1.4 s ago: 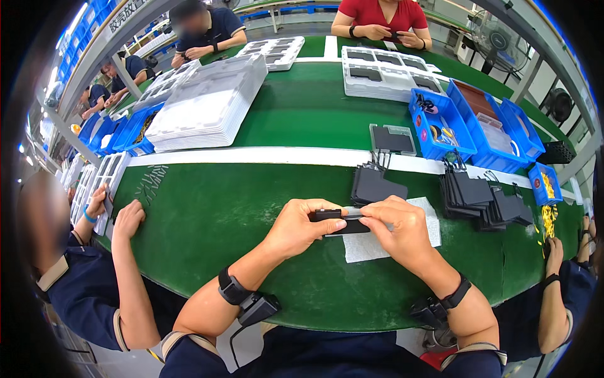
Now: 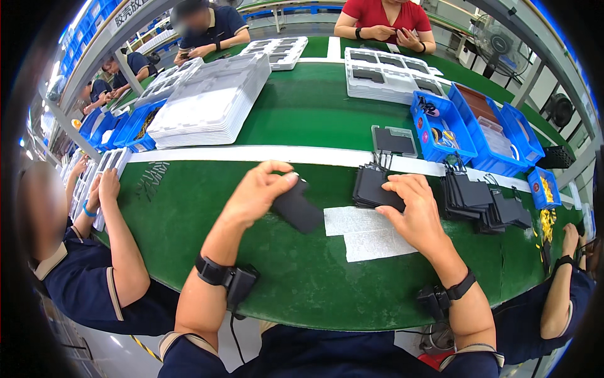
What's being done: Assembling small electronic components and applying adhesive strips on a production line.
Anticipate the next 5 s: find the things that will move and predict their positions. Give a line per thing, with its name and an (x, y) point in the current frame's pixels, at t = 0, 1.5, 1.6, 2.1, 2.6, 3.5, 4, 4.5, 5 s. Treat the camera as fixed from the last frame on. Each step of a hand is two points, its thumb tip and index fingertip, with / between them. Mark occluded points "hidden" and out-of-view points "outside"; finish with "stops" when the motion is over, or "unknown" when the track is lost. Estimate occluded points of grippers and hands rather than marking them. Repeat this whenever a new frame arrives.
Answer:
black L-shaped component with wire: (296, 205) (265, 203) stops
black L-shaped component with wire: (377, 188) (359, 222) (359, 222) (356, 225) (359, 227) (359, 234) (352, 230) (347, 219) (348, 221)
left hand: (295, 178)/(294, 173) (348, 219)/(347, 211) (345, 218)/(346, 212) (339, 208)/(347, 208) (349, 216)/(350, 217) (353, 223)/(354, 222) (348, 222)/(349, 218) (344, 219)/(341, 206) (347, 223)/(345, 217)
right hand: (384, 207)/(390, 189) (368, 219)/(374, 198) (369, 219)/(375, 194) (374, 219)/(367, 213) (369, 219)/(372, 217) (365, 228)/(367, 223) (358, 226)/(358, 214) (367, 220)/(367, 212) (367, 220)/(369, 212)

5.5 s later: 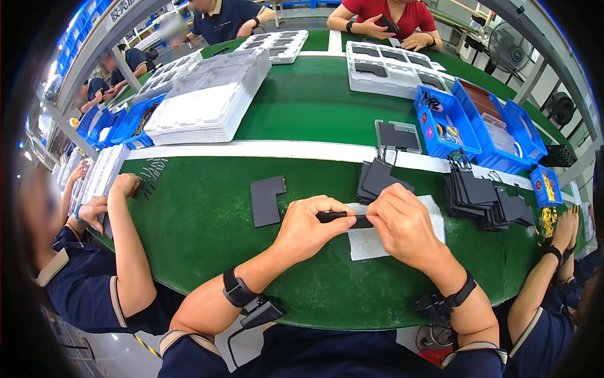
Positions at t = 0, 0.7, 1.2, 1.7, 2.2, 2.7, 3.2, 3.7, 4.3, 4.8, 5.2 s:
black L-shaped component with wire: (355, 220) (262, 195) stops
black L-shaped component with wire: (380, 179) (381, 184) (375, 191) (369, 216) (367, 218) (361, 220) (363, 221) (364, 224) (362, 223) (355, 222) (354, 216)
left hand: (352, 220)/(348, 215) (266, 157)/(267, 168) (309, 178)/(306, 162) (350, 213)/(350, 207) (351, 217)/(353, 209) (346, 212)/(350, 207) (351, 209)/(354, 209) (355, 213)/(358, 210) (354, 217)/(354, 213) (349, 214)/(349, 211) (346, 215)/(344, 203)
right hand: (372, 215)/(375, 215) (389, 205)/(394, 183) (382, 213)/(381, 199) (382, 200)/(389, 184) (379, 209)/(388, 188) (372, 215)/(370, 207) (375, 214)/(373, 210) (371, 215)/(373, 214) (367, 217)/(370, 210) (362, 225)/(361, 210) (371, 217)/(371, 208)

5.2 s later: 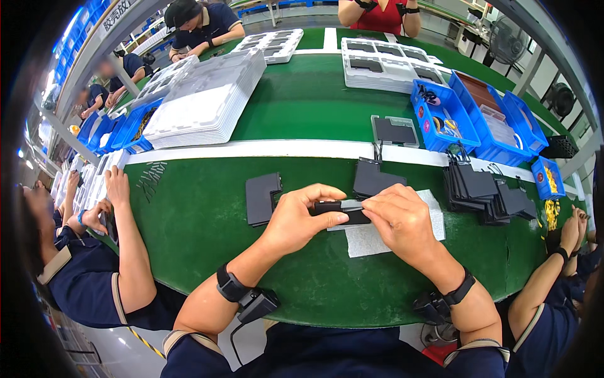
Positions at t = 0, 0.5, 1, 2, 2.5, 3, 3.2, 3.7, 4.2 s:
black L-shaped component with wire: (349, 213) (350, 215) (349, 215) (260, 194) stops
black L-shaped component with wire: (375, 180) (375, 180) (375, 180) (373, 181) (375, 181) (349, 205) (354, 211) (363, 216) (357, 218)
left hand: (343, 212)/(342, 200) (347, 215)/(344, 212) (348, 215)/(345, 212) (264, 158)/(266, 165) (302, 180)/(299, 165) (336, 194)/(334, 179) (341, 202)/(343, 193) (351, 212)/(351, 202) (343, 208)/(349, 204)
right hand: (369, 213)/(369, 204) (370, 213)/(370, 205) (368, 213)/(373, 211) (387, 201)/(390, 181) (386, 202)/(387, 180) (368, 223)/(364, 209) (369, 210)/(376, 192) (377, 204)/(384, 179) (371, 213)/(367, 204)

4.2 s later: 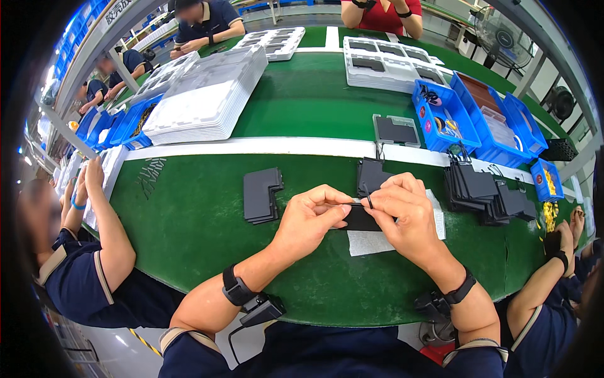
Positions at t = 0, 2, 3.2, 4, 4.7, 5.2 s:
black L-shaped component with wire: (360, 216) (358, 220) (352, 216) (327, 194) (264, 189) (261, 195)
left hand: (345, 206)/(350, 202) (353, 215)/(352, 207) (350, 216)/(348, 211) (316, 171)/(316, 158) (264, 163)/(265, 161) (279, 169)/(280, 150)
right hand: (373, 212)/(369, 203) (364, 217)/(364, 207) (371, 213)/(374, 205) (382, 197)/(382, 189) (385, 202)/(388, 185) (383, 201)/(389, 183)

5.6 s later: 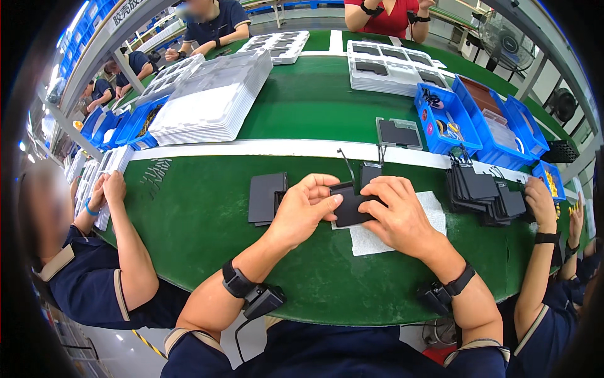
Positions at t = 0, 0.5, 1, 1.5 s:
black L-shaped component with wire: (353, 205) (370, 215) (364, 217) (362, 216)
left hand: (340, 196)/(335, 179) (356, 215)/(354, 208) (352, 211)/(353, 203) (344, 203)/(351, 200)
right hand: (369, 222)/(368, 209) (380, 200)/(384, 179) (372, 213)/(377, 189) (378, 208)/(372, 202)

